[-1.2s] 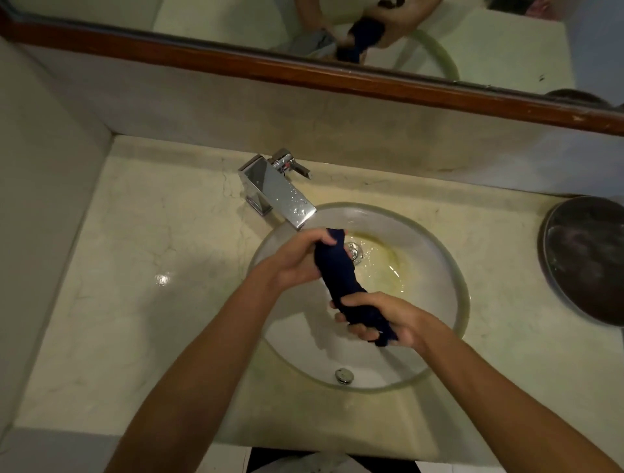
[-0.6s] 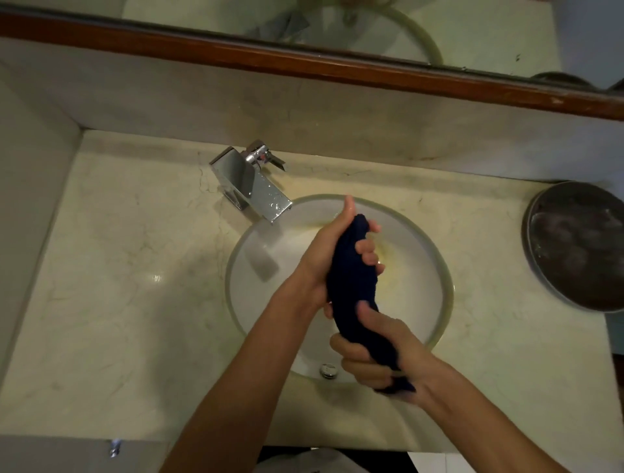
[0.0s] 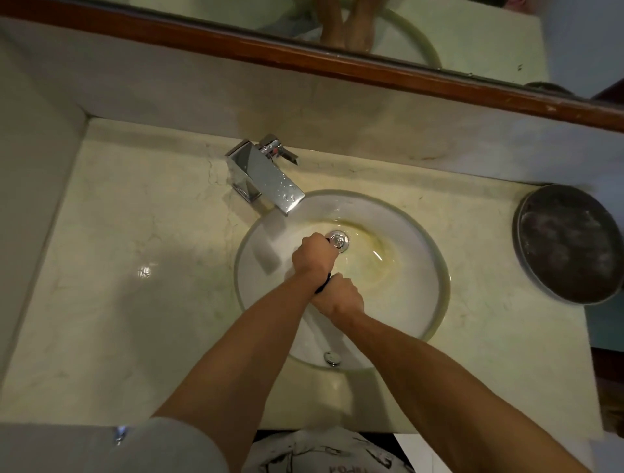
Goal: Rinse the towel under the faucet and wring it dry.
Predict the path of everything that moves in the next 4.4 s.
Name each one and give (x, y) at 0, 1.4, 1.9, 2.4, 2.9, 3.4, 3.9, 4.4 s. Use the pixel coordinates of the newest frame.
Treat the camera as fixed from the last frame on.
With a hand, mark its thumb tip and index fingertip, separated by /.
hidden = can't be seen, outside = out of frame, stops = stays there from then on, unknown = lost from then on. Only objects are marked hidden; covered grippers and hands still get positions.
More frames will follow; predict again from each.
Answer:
dark blue towel: (324, 283) (404, 255) (428, 255) (431, 267) (417, 260) (401, 311) (397, 321) (328, 312)
left hand: (326, 241)/(322, 250) (399, 213)/(393, 236) (417, 231)/(421, 241) (431, 265)/(417, 250) (395, 249)/(379, 254) (403, 291)/(394, 281) (362, 335)/(349, 321) (302, 299)/(299, 293)
right hand: (313, 293)/(325, 294) (405, 265)/(402, 273) (430, 285)/(440, 247) (460, 257)/(458, 269) (454, 252)/(447, 247) (411, 317)/(392, 255) (392, 303)/(382, 302) (338, 278)/(332, 292)

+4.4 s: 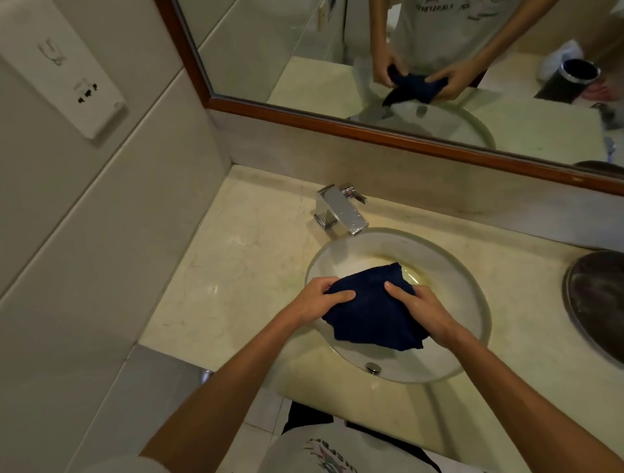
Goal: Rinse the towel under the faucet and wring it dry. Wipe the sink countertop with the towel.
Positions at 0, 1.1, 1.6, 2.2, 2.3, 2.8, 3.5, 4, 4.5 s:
dark blue towel: (374, 309) (292, 288) (293, 306) (300, 245) (302, 227) (366, 217) (370, 217) (388, 205) (461, 229)
left hand: (357, 293)/(354, 293) (275, 288)/(274, 286) (282, 304)/(267, 304) (290, 238)/(280, 239) (293, 221)/(283, 219) (336, 234)/(333, 230) (362, 224)/(349, 221) (376, 206)/(371, 205) (447, 226)/(444, 222)
right hand: (386, 283)/(379, 296) (312, 286)/(309, 284) (308, 299)/(314, 299) (305, 243)/(326, 249) (306, 225)/(328, 232) (365, 222)/(373, 222) (378, 210)/(384, 218) (394, 201)/(401, 212) (473, 229)/(478, 242)

